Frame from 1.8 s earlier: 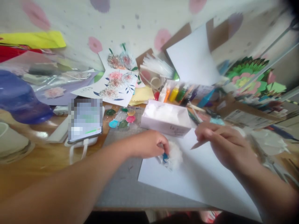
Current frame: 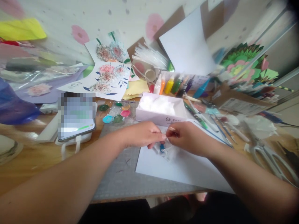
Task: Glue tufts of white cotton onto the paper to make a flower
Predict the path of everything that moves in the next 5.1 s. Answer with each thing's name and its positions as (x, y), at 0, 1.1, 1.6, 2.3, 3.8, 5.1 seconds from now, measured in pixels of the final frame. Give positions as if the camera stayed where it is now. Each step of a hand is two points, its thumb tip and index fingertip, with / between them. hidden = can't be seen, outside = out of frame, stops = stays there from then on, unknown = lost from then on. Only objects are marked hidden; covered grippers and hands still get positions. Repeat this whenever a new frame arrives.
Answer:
wooden stick tool: (174, 134) (176, 136) (173, 135) (178, 136) (197, 96) (190, 138)
thin white cotton piece: hidden hidden hidden hidden (175, 110) (169, 139)
left hand: (169, 136)/(154, 148) (165, 142)/(161, 146) (163, 148)/(162, 142) (163, 142)/(161, 140) (169, 120)/(167, 114) (164, 143)/(162, 143)
right hand: (171, 138)/(171, 142) (166, 140)/(166, 144) (164, 138)/(163, 143) (168, 139)/(168, 145) (184, 109)/(186, 112) (178, 140)/(178, 147)

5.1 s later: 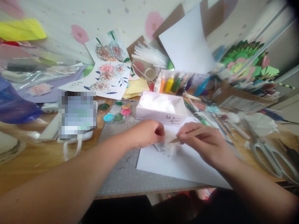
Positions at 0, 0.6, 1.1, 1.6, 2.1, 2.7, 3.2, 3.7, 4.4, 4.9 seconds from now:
wooden stick tool: (189, 135) (175, 139) (184, 136) (187, 145) (184, 144) (191, 90) hidden hidden hidden (199, 140)
thin white cotton piece: hidden hidden hidden hidden hidden hidden hidden (165, 102) (166, 106) (172, 140)
left hand: (164, 141)/(162, 140) (162, 139)/(162, 140) (164, 149)/(162, 140) (162, 143)/(160, 140) (160, 141)/(160, 140) (154, 136)/(158, 138) (154, 117)/(155, 119) (156, 114)/(156, 114) (165, 111)/(162, 102) (169, 132)/(167, 132)
right hand: (178, 137)/(178, 144) (167, 142)/(163, 143) (173, 138)/(172, 143) (180, 150)/(175, 150) (176, 147)/(172, 148) (188, 95)/(185, 103) (170, 95)/(168, 97) (167, 100)/(168, 100) (175, 102)/(178, 105) (193, 123)/(186, 133)

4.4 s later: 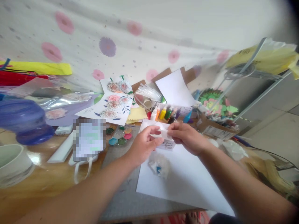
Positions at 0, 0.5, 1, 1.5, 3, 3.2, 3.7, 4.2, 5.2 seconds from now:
wooden stick tool: hidden (186, 160) (178, 159) (173, 156) (170, 156) (180, 153) (179, 163) (180, 160) (182, 124)
thin white cotton piece: (163, 133) (168, 160) (164, 150) (162, 154) (162, 154) (165, 156) (164, 158) (165, 156) hidden
left hand: (163, 137)/(160, 129) (165, 153)/(164, 153) (161, 144)/(160, 144) (158, 161)/(159, 160) (161, 167)/(159, 160) (161, 163)/(158, 159) (158, 163)/(158, 160) (161, 162)/(158, 159) (165, 142)/(162, 141)
right hand: (169, 131)/(171, 133) (181, 146)/(178, 155) (167, 160)/(169, 162) (163, 159)/(166, 159) (162, 156)/(164, 159) (169, 153)/(171, 156) (169, 165)/(169, 166) (171, 161)/(172, 163) (175, 132)/(177, 134)

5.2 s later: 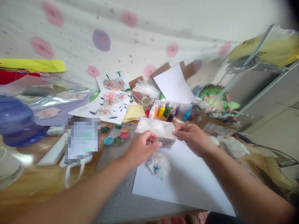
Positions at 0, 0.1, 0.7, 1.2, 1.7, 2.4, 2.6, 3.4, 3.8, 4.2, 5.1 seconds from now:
wooden stick tool: (180, 124) (181, 127) (183, 136) (179, 149) (174, 164) (177, 162) (174, 164) (171, 161) (187, 158) (169, 182) (188, 160)
thin white cotton piece: (170, 131) (169, 138) (167, 151) (165, 164) (151, 182) (160, 171) (159, 171) (162, 166) hidden hidden hidden
left hand: (162, 143)/(159, 141) (165, 144)/(163, 140) (164, 148)/(161, 151) (163, 162)/(160, 163) (154, 175)/(154, 176) (159, 164)/(157, 164) (159, 163)/(157, 163) (159, 174)/(157, 163) (158, 174)/(156, 164) (158, 165)/(156, 161) (159, 157)/(156, 159)
right hand: (173, 132)/(175, 134) (174, 141)/(176, 141) (173, 151)/(175, 154) (185, 149)/(183, 152) (166, 165)/(165, 168) (170, 162)/(168, 167) (166, 166)/(164, 169) (163, 159)/(162, 164) (184, 153)/(183, 161) (170, 180)/(161, 178) (184, 160)/(183, 162)

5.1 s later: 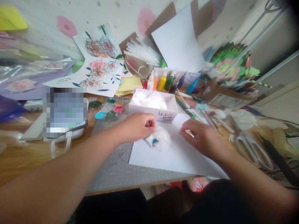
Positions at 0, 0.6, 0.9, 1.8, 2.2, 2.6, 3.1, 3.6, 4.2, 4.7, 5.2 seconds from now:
wooden stick tool: (189, 133) (193, 127) (197, 121) (166, 135) (171, 129) (188, 98) (183, 88) (177, 79) (186, 93) (186, 95) (188, 96)
thin white cotton piece: hidden (158, 140) (158, 139) (157, 132) (159, 129) hidden hidden hidden hidden hidden hidden
thin white cotton piece: hidden hidden hidden hidden hidden hidden hidden (166, 101) (159, 111) (162, 111) (163, 112)
left hand: (156, 131)/(153, 132) (155, 139)/(155, 138) (155, 137)/(153, 136) (155, 137)/(153, 137) (157, 140)/(152, 136) (155, 138)/(151, 136) (152, 132)/(150, 133) (157, 116)/(152, 114) (158, 112)/(152, 117) (160, 116)/(155, 119) (160, 117)/(158, 120)
right hand: (184, 132)/(183, 135) (171, 136)/(163, 135) (194, 112)/(183, 122) (159, 138)/(158, 141) (162, 128)/(163, 135) (196, 101)/(188, 111) (156, 103)/(150, 97) (162, 90)/(165, 95) (163, 108)/(164, 110) (166, 108)/(172, 112) (168, 109)/(174, 114)

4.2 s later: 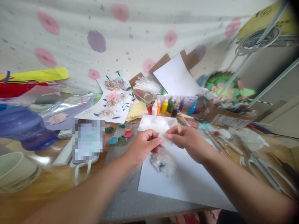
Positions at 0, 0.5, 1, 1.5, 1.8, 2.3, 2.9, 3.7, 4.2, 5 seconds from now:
wooden stick tool: (184, 123) (184, 125) (186, 125) (186, 123) (186, 123) (199, 142) (178, 156) (176, 158) (175, 155) (179, 160)
thin white cotton piece: (164, 138) (166, 138) (167, 138) (165, 142) (164, 136) (169, 159) (165, 176) (165, 163) (165, 159) hidden
left hand: (163, 139)/(158, 143) (165, 143)/(161, 145) (165, 143)/(163, 145) (165, 139)/(164, 140) (166, 144)/(162, 143) (165, 151)/(165, 150) (162, 175)/(161, 177) (164, 165)/(159, 167) (161, 168)/(160, 166) (160, 167)/(160, 164)
right hand: (167, 136)/(168, 137) (169, 135)/(175, 139) (171, 137)/(177, 140) (168, 141)/(173, 141) (168, 134)/(173, 136) (194, 134)/(186, 143) (171, 160)/(168, 162) (170, 162)/(171, 168) (169, 157)/(168, 163) (173, 161)/(170, 167)

